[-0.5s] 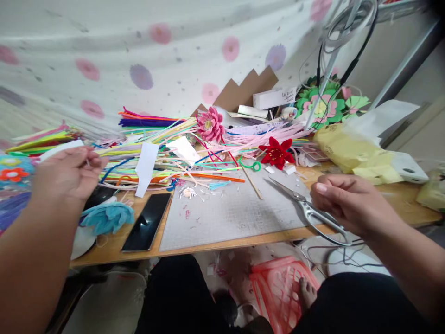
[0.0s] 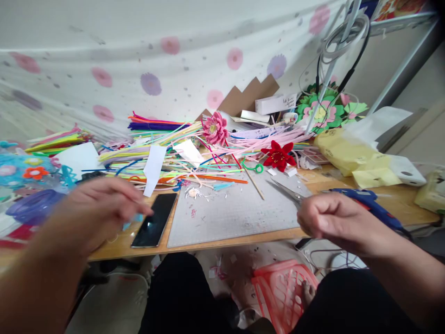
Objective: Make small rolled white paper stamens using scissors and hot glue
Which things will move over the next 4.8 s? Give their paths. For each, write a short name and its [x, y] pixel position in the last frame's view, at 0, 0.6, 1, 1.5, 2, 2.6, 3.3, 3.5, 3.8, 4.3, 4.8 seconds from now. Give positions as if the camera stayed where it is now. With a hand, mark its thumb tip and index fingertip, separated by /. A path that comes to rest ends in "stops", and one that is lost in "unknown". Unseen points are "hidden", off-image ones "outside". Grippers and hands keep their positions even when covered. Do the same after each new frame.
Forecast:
short white thread: hidden [275, 247] [286, 242] hidden hidden hidden [183, 262] [184, 255] [245, 234] [270, 204] [264, 196]
right hand: [312, 221]/[320, 237] [269, 265]/[263, 247] [276, 250]/[271, 250] [279, 239]/[276, 242] [288, 229]/[292, 239] [264, 275]/[259, 280] [351, 246]/[358, 256] [346, 266]/[355, 272] [313, 266]/[312, 271] [292, 219]/[291, 224] [264, 198]/[266, 198]

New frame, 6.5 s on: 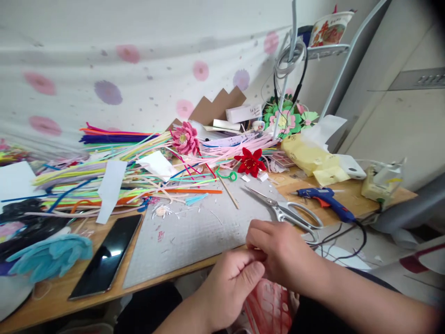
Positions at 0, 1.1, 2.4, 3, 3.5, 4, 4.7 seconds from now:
left hand: [265, 261]/[280, 267] [208, 247]/[256, 256] [194, 244]/[256, 251] [176, 275]/[242, 255] unknown
right hand: [252, 256]/[255, 256] [232, 271]/[245, 261] [238, 241]/[247, 251] [249, 305]/[242, 315] outside/[198, 313] [258, 259]/[245, 266] [252, 252]/[246, 260]

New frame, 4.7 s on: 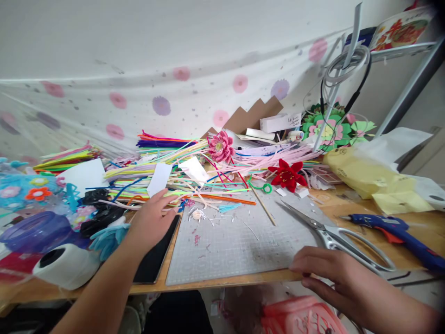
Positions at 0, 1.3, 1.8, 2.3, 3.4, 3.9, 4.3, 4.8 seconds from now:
large silver scissors: [325, 230] [331, 229] [336, 240] [370, 280] hidden [378, 288] stops
white paper sheet with a notched edge: [159, 178] [305, 266] [296, 249] [282, 245] [292, 244] stops
left hand: [176, 204]/[177, 195] [317, 252]/[308, 250] [303, 239]/[301, 237] [296, 228]/[290, 237] stops
right hand: [303, 279]/[296, 286] [343, 246]/[331, 239] [365, 258]/[337, 228] [386, 289]/[345, 272] unknown

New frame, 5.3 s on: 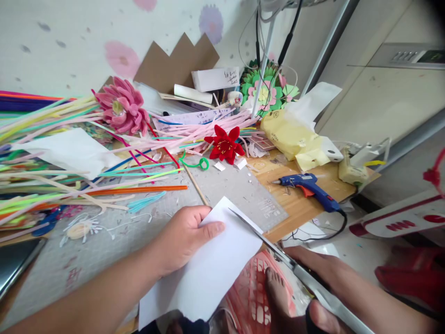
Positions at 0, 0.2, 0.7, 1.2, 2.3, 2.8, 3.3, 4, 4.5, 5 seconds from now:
large silver scissors: [296, 267] [292, 266] [289, 268] [282, 251] [299, 213] [267, 206] [242, 197] [238, 196] stops
blue hot glue gun: [308, 186] [308, 186] [308, 186] [308, 186] [308, 186] [308, 186] [308, 186] [306, 184] [334, 162] [293, 225]
white paper sheet with a notched edge: [207, 267] [208, 267] [209, 265] [204, 256] outside outside stops
narrow white paper strip: hidden [244, 216] [239, 215] hidden [242, 224] hidden hidden [221, 217] [216, 214] [207, 215]
left hand: [229, 224]/[225, 233] [229, 225]/[225, 233] [231, 228]/[228, 236] [231, 229]/[227, 233] [57, 176]/[71, 161] [253, 264]/[250, 232] [237, 243]/[240, 248] [217, 222]/[219, 224] [211, 217]/[208, 232] [203, 217]/[203, 228]
right hand: [309, 313]/[271, 258] [294, 297]/[267, 260] [295, 310]/[264, 265] [274, 262]/[270, 265] [287, 220]/[283, 229] [274, 222]/[269, 202] [247, 211]/[241, 201] [311, 186]/[313, 186] [329, 185]/[329, 179] [269, 236]/[278, 242]

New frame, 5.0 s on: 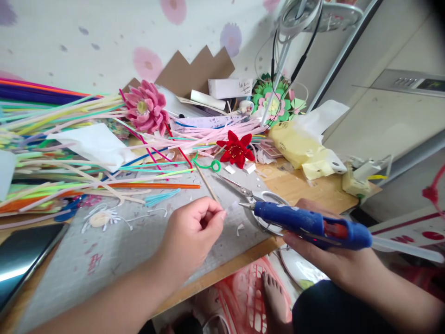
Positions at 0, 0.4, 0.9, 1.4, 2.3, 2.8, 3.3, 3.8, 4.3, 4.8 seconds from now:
blue hot glue gun: [309, 225] [309, 231] [307, 231] [307, 233] [311, 187] [297, 193] stops
narrow white paper strip: [225, 212] [230, 209] [230, 211] [231, 211] [171, 178] [171, 190] [168, 191] [177, 198] [179, 201] [178, 204]
short white thread: [187, 223] [187, 223] [187, 223] [187, 223] [187, 223] [187, 223] [189, 221] [192, 217] [191, 219] [186, 210]
left hand: [223, 213]/[222, 224] [224, 215]/[225, 223] [224, 216]/[227, 221] [224, 214]/[226, 222] [176, 181]/[170, 190] [165, 192]/[162, 197] [163, 193]/[160, 200] [172, 202]/[168, 211] [174, 205]/[169, 214] [173, 209]/[168, 217]
right hand: [286, 235]/[295, 240] [284, 237]/[288, 242] [284, 237]/[290, 244] [285, 237]/[290, 243] [310, 185]/[312, 195] [217, 229]/[205, 229] [193, 225]/[190, 231] [178, 205]/[197, 195] [176, 205]/[196, 194] [187, 204]/[191, 195]

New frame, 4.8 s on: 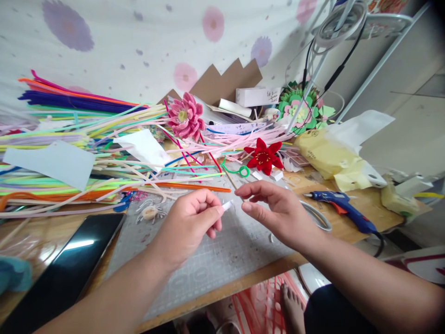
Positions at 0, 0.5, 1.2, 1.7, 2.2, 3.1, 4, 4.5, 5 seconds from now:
narrow white paper strip: [227, 205] [231, 219] stops
short white thread: [234, 211] [235, 230] [239, 233] [240, 234] [239, 234] [241, 230] [237, 233] [238, 231] hidden
left hand: [225, 209]/[220, 216] [229, 219]/[224, 225] [227, 225]/[225, 230] [228, 225]/[226, 230] [228, 225]/[226, 230] [230, 222]/[226, 227] [232, 225]/[229, 230] [234, 224]/[233, 229] [233, 224]/[234, 227]
right hand: [239, 206]/[239, 197] [235, 212]/[239, 216] [239, 208]/[239, 221] [240, 208]/[239, 222] [238, 216]/[240, 222] [245, 221]/[238, 223] [232, 226]/[237, 224] [236, 221]/[237, 224] [235, 221]/[239, 222]

